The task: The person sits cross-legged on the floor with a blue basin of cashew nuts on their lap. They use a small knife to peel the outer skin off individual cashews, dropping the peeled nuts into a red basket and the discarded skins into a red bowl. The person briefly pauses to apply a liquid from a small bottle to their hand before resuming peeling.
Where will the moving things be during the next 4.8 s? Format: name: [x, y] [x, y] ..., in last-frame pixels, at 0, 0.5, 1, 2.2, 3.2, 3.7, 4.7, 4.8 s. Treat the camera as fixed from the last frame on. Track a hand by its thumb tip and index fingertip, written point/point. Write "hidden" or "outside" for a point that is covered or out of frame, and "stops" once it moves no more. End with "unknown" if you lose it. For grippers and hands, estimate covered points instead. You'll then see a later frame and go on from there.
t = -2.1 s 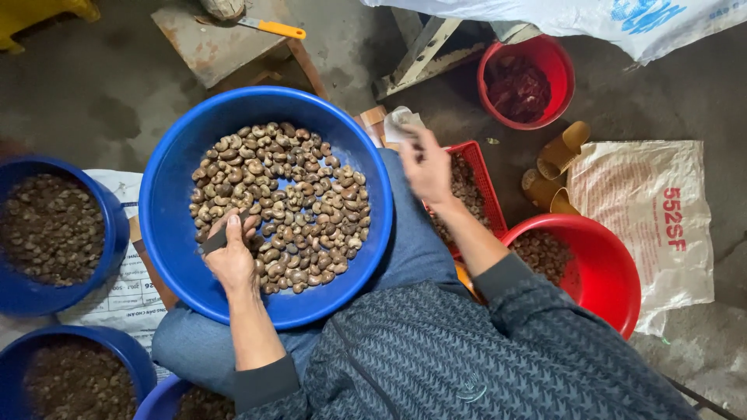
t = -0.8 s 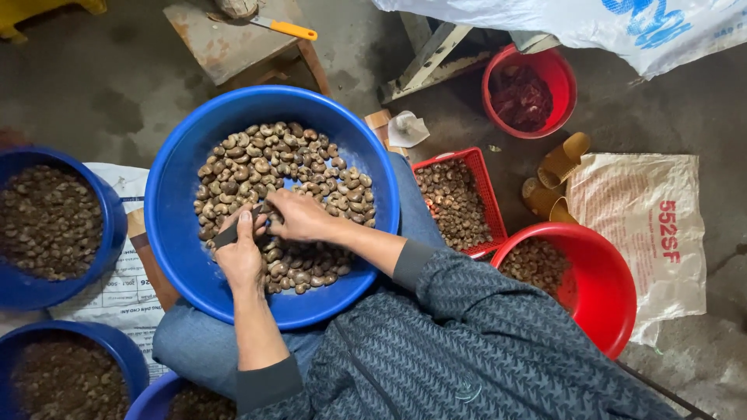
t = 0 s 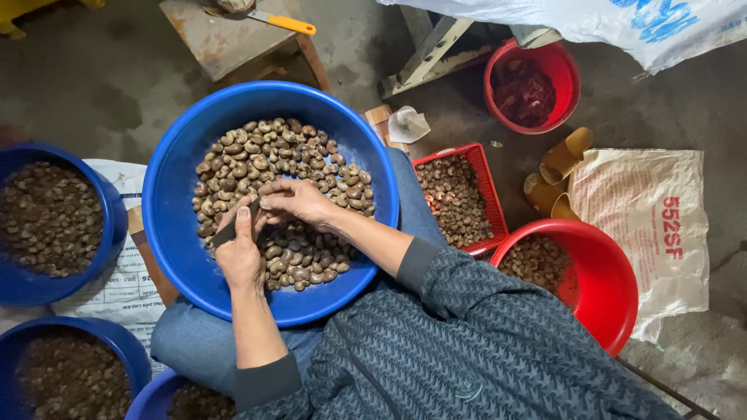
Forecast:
small dark peeling knife: [231, 229] [227, 231] [231, 232] [216, 236] [231, 232] [241, 226] stops
left hand: [242, 210]/[246, 200] [240, 209]/[242, 202] [244, 214]/[245, 204] [222, 221]/[230, 209] [245, 214]/[251, 202] [255, 208]/[262, 201] stops
right hand: [265, 202]/[264, 189] [263, 207]/[264, 193] [266, 206]/[261, 194] [415, 166]/[418, 151] [277, 201]/[274, 189] [277, 209]/[274, 191] [278, 202]/[278, 192] [278, 202]/[278, 190]

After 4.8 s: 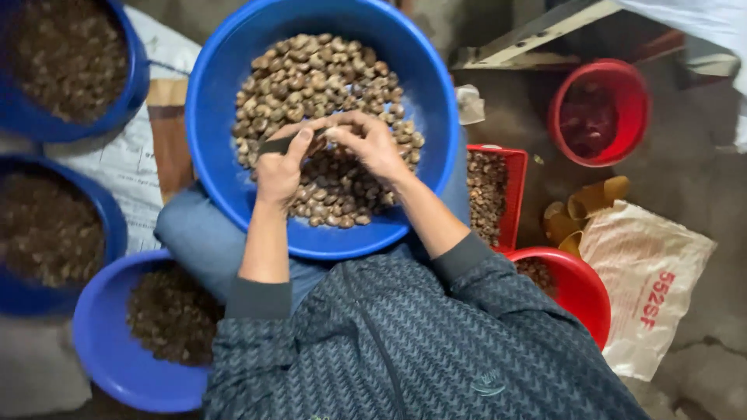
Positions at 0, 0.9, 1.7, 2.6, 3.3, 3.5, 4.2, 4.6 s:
cashew nut: [328, 133] [328, 131] [490, 157] hidden hidden hidden hidden hidden
left hand: [311, 133]/[319, 129] [305, 128]/[313, 122] [287, 130]/[290, 118] [301, 124]/[308, 118] [308, 132]/[315, 125] [308, 132]/[315, 125] [314, 136]/[321, 127] [319, 139]/[325, 131]
right hand: [332, 131]/[334, 119] [335, 138]/[331, 120] [481, 161]/[487, 146] [351, 137]/[356, 126] [333, 139]/[331, 119] [334, 144]/[332, 121] [343, 134]/[336, 114] [340, 138]/[334, 114]

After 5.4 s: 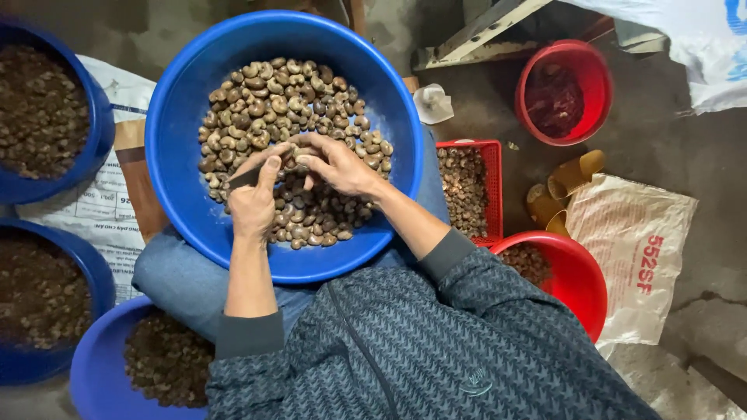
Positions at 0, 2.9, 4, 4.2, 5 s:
small dark peeling knife: [252, 175] [211, 182] [241, 178] [235, 177] [228, 179]
small brown bottle with white cap: hidden hidden [331, 315] [319, 324] [357, 342]
left hand: [280, 157]/[285, 151] [217, 159]/[223, 145] [249, 160]/[247, 151] [246, 161]/[241, 151] [243, 158]/[239, 150]

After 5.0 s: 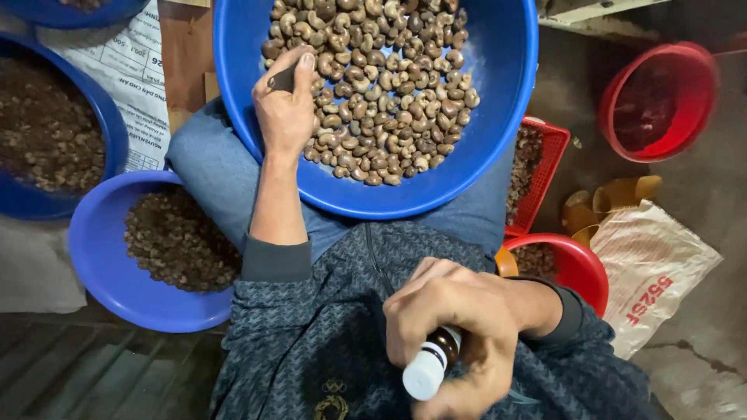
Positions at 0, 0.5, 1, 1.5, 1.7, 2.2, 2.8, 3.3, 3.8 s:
small dark peeling knife: [284, 79] [262, 73] [255, 75] [273, 79] [285, 79] [269, 79] [263, 76] [267, 83] [281, 84]
small brown bottle with white cap: [433, 357] hidden hidden hidden hidden hidden hidden [523, 364] [523, 200]
left hand: [309, 62]/[307, 50] [289, 55]/[290, 43] [281, 58]/[283, 47] [297, 62]/[297, 50] [307, 67]/[308, 55] [293, 65]/[294, 55] [292, 62]/[292, 52] [294, 67]/[292, 57] [306, 69]/[310, 61]
right hand: [424, 415]/[411, 347] [482, 401]/[435, 417] [477, 410]/outside outside outside outside outside [512, 340]/[451, 364] [558, 184]/[506, 163]

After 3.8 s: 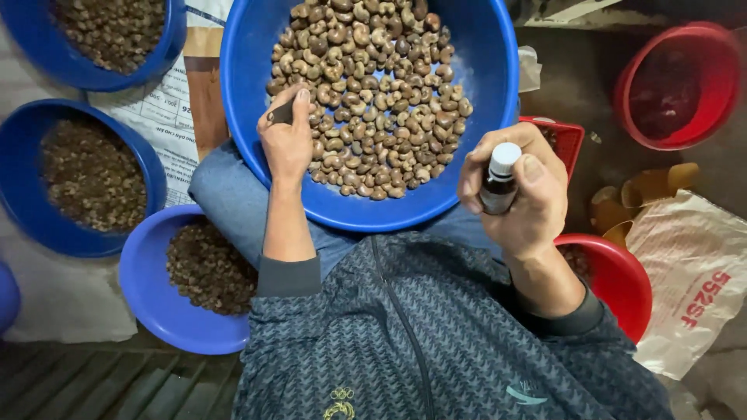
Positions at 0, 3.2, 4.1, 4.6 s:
small dark peeling knife: [282, 112] [252, 110] [310, 119] [317, 126]
cashew nut: hidden hidden [360, 92] [366, 106]
left hand: [302, 96]/[305, 88] [256, 101]/[260, 81] [336, 101]/[342, 87] [342, 111]/[350, 100]

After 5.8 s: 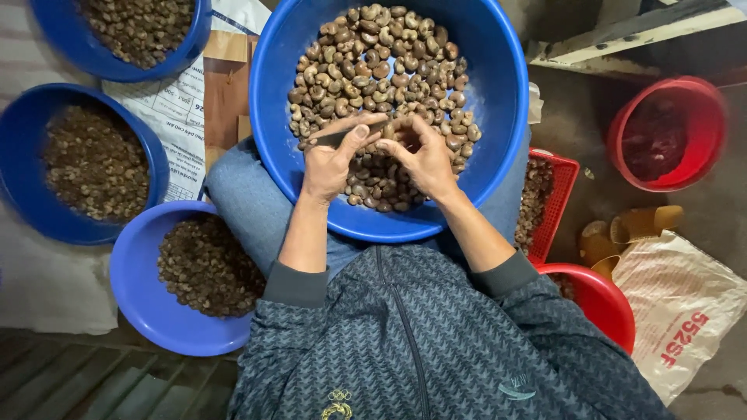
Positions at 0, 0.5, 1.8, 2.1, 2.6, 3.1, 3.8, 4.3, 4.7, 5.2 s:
small dark peeling knife: [338, 138] [340, 137] [324, 126] [331, 125] [343, 132] [344, 133] [340, 135] [342, 134] [323, 123] [320, 128]
cashew nut: hidden hidden hidden [388, 117] [387, 119] [387, 116] [382, 120] [390, 123] [554, 144] hidden
left hand: [367, 125]/[375, 117] [371, 130]/[379, 123] [345, 121]/[344, 103] [352, 120]/[355, 102] [374, 125]/[379, 113] [373, 126]/[378, 115] [369, 124]/[376, 114] [370, 124]/[376, 113] [344, 118]/[345, 100] [343, 119]/[345, 104]
right hand: [380, 142]/[392, 125] [393, 135]/[396, 124] [412, 121]/[407, 109] [388, 119]/[385, 107] [390, 119]/[384, 102] [390, 122]/[390, 101] [387, 130]/[392, 107] [398, 120]/[396, 110] [551, 153]/[557, 140] [507, 132]/[517, 112]

